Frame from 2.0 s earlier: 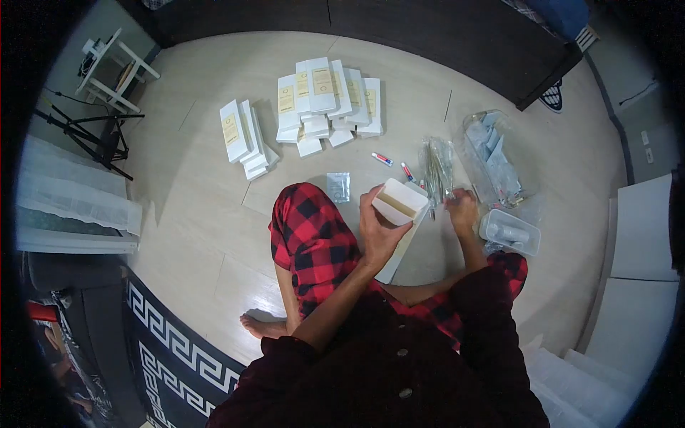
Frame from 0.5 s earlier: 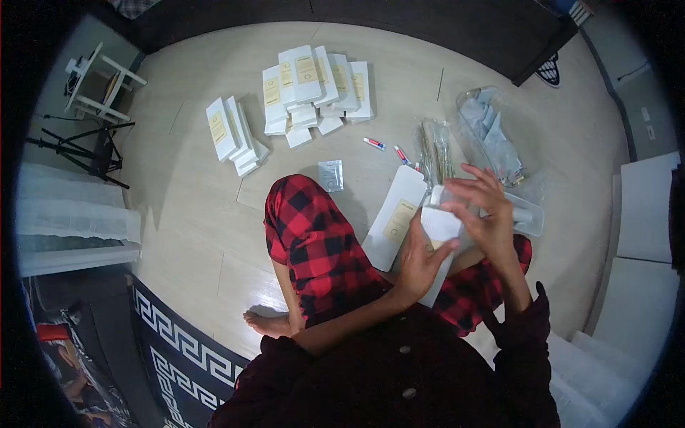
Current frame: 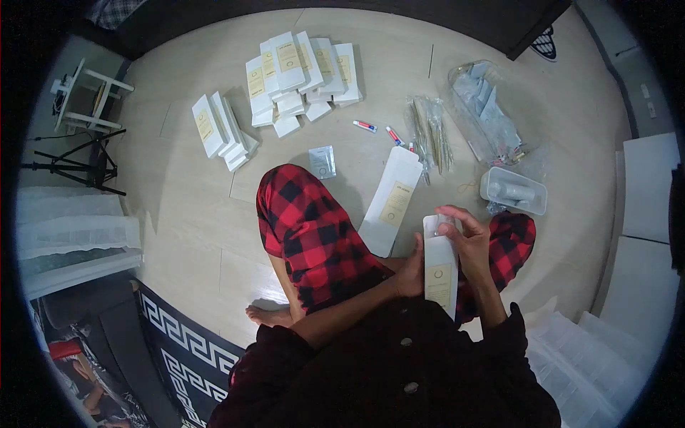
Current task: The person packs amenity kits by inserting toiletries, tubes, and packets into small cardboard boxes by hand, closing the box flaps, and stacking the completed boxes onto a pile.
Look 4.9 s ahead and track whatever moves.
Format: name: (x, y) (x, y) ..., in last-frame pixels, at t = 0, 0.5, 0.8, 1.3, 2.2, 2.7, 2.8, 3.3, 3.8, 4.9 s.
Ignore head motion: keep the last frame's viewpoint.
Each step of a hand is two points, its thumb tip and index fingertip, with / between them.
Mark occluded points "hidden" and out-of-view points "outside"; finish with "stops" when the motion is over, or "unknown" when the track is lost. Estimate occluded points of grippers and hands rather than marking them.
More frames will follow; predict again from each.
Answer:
white cardboard box with yellow label: (440, 267) (446, 259) (444, 250) (445, 254) (440, 267) (453, 272) (452, 273) (451, 272) (447, 269) (318, 147)
left hand: (420, 236)/(454, 240) (434, 210)/(470, 227) (429, 205)/(470, 222) (429, 205)/(469, 223) (435, 219)/(446, 223) (441, 237)/(473, 261) (441, 239)/(473, 262) (438, 240)/(473, 261) (438, 232)/(469, 254) (308, 138)/(326, 134)
right hand: (441, 228)/(441, 212) (454, 209)/(452, 200) (464, 195)/(460, 189) (455, 225)/(452, 216) (462, 237)/(462, 228) (466, 239)/(462, 232) (464, 239)/(460, 235) (465, 235)/(460, 232) (460, 251)/(461, 238) (363, 188)/(360, 158)

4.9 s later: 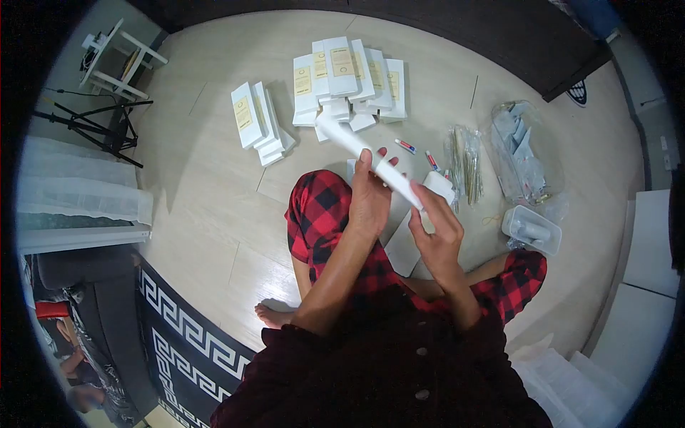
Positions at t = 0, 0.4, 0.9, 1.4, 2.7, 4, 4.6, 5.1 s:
white cardboard box with yellow label: (375, 163) (412, 188) (420, 189) (345, 136) (341, 66) stops
white cardboard box with yellow label: hidden hidden hidden hidden (430, 217) (475, 179) (481, 249) (471, 262)
left hand: (368, 153)/(383, 151) (393, 167)/(419, 155) (409, 168)/(434, 156) (351, 142)/(345, 134) (431, 247)/(413, 203) (439, 171)/(443, 185) (464, 212)/(456, 215) (462, 238)/(460, 219)
right hand: (413, 211)/(418, 183) (442, 227)/(448, 214) (456, 222)/(465, 200) (406, 202)/(429, 170) (439, 199)/(445, 184) (473, 222)/(470, 213) (494, 235)/(484, 228) (487, 240)/(485, 225)

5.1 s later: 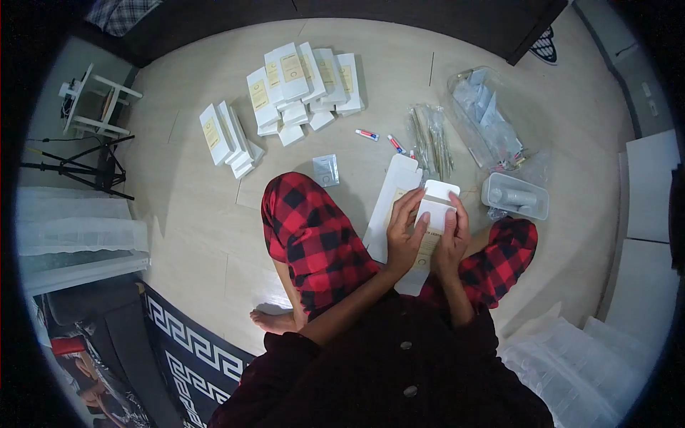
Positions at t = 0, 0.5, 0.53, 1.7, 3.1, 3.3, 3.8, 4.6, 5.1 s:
white cardboard box with yellow label: (428, 235) (428, 244) (428, 246) (445, 233) (346, 175) (358, 157) (342, 150) (354, 152) (358, 158)
square silver sachet: (325, 169) (325, 169) (325, 169) (325, 169) (325, 169) (325, 169) (325, 169) (360, 124) hidden
left hand: (426, 214)/(419, 195) (437, 228)/(433, 206) (441, 234)/(434, 207) (454, 248)/(431, 195) (370, 170)/(335, 145) (370, 172)/(339, 148) (360, 163)/(323, 144) (367, 167)/(333, 142) (372, 171)/(336, 147)
right hand: (454, 212)/(450, 197) (456, 217)/(453, 207) (458, 217)/(454, 206) (449, 212)/(445, 206) (368, 158)/(370, 158) (396, 142)/(392, 131) (342, 131)/(342, 123) (374, 122)/(376, 113) (382, 129)/(379, 121)

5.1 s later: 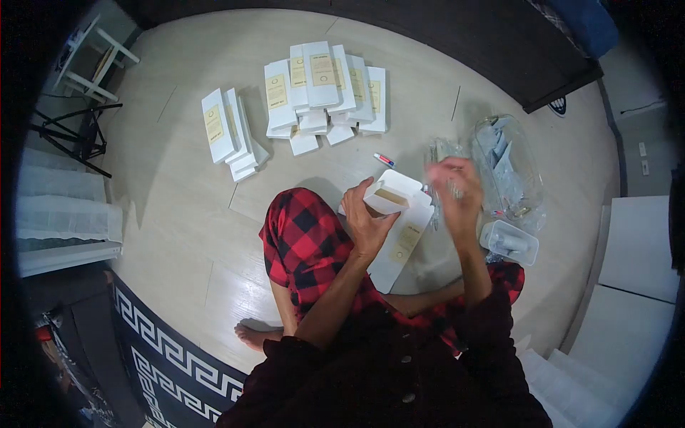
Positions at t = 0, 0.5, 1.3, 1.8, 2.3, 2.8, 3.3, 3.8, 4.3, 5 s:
white cardboard box with yellow label: (390, 195) (391, 197) (388, 226) (385, 226) (386, 225) (379, 220) (352, 204) (344, 197) (379, 195) (371, 206)
plastic-wrapped toothbrush: hidden (454, 177) (459, 273) (400, 256) (439, 248) (400, 223) (369, 201) (345, 200) hidden hidden
plastic sleeve of round white soaps: (510, 242) (510, 242) (510, 242) (510, 242) (510, 242) (510, 242) (510, 242) (504, 243) (515, 241) (420, 212)
left hand: (398, 209)/(371, 180) (400, 211)/(373, 181) (405, 214)/(372, 197) (402, 211)/(371, 197) (402, 209)/(368, 193) (400, 212)/(365, 192) (334, 200)/(352, 190) (380, 200)/(340, 184) (393, 212)/(372, 179) (421, 237)/(408, 211)
right hand: (430, 177)/(430, 169) (462, 182)/(462, 185) (430, 273)/(482, 271) (404, 265)/(402, 254) (481, 300)/(500, 290) (409, 248)/(407, 231) (378, 224)/(381, 208) (513, 251)/(508, 236) (508, 259)/(518, 235) (427, 194)/(422, 198)

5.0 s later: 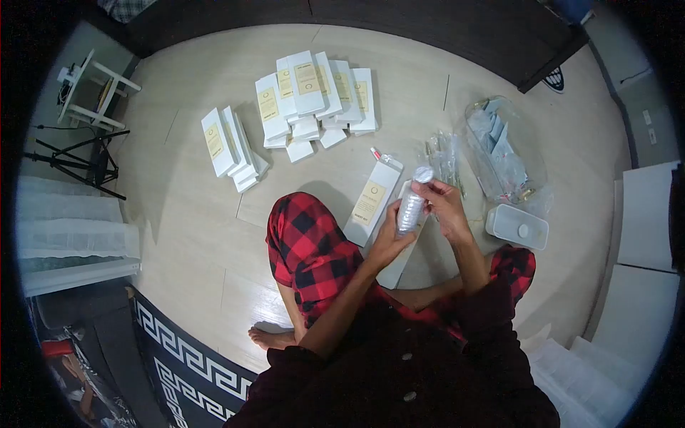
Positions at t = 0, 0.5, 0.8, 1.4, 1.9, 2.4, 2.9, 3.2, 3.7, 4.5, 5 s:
white cardboard box with yellow label: (370, 201) (370, 201) (370, 201) (370, 201) (375, 192) (370, 182) (376, 174) (376, 175) (392, 212) (433, 229) (434, 268)
plastic sleeve of round white soaps: (412, 203) (409, 203) (417, 194) (447, 162) (476, 152) hidden hidden hidden hidden hidden hidden
small round white soap: hidden hidden hidden (384, 154) (407, 148) (407, 148) (408, 118) (397, 119) (329, 265) hidden hidden
left hand: (416, 228)/(402, 203) (408, 203)/(406, 205) (412, 186)/(416, 189) (397, 171)/(382, 151) (382, 205)/(359, 182) (379, 210)/(354, 183) (380, 198)/(352, 171) (379, 196)/(350, 167) (401, 213)/(360, 192) (436, 254)/(406, 211) (441, 281)/(420, 239)
right hand: (416, 184)/(413, 189) (421, 183)/(409, 186) (418, 210)/(421, 195) (447, 155)/(460, 157) (496, 142)/(493, 149) (538, 229)/(537, 240) (418, 127)/(413, 112) (409, 129)/(407, 118) (400, 254)/(398, 246) (444, 232)/(456, 218) (438, 246)/(444, 236)

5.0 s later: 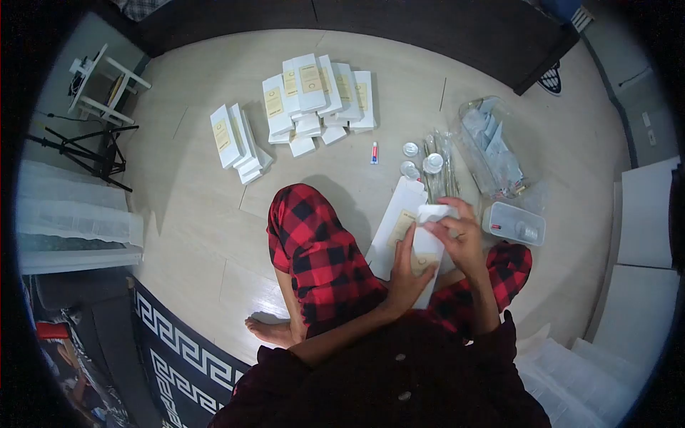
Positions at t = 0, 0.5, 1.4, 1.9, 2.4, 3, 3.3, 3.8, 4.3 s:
white cardboard box with yellow label: (427, 255) (425, 271) (428, 273) (432, 276) stops
left hand: (434, 267)/(412, 224) (429, 265)/(420, 232) (425, 242)/(432, 236) (438, 247)/(440, 238) (442, 255)/(444, 237) (442, 262)/(443, 241) (439, 251)/(439, 239) (442, 260)/(444, 246) (442, 258)/(449, 247)
right hand: (429, 231)/(436, 222) (427, 244)/(432, 232) (448, 239)/(447, 232) (453, 241)/(451, 234) (451, 241)/(448, 233) (450, 249)/(444, 239) (452, 247)/(449, 235) (459, 245)/(464, 237) (463, 249)/(458, 240)

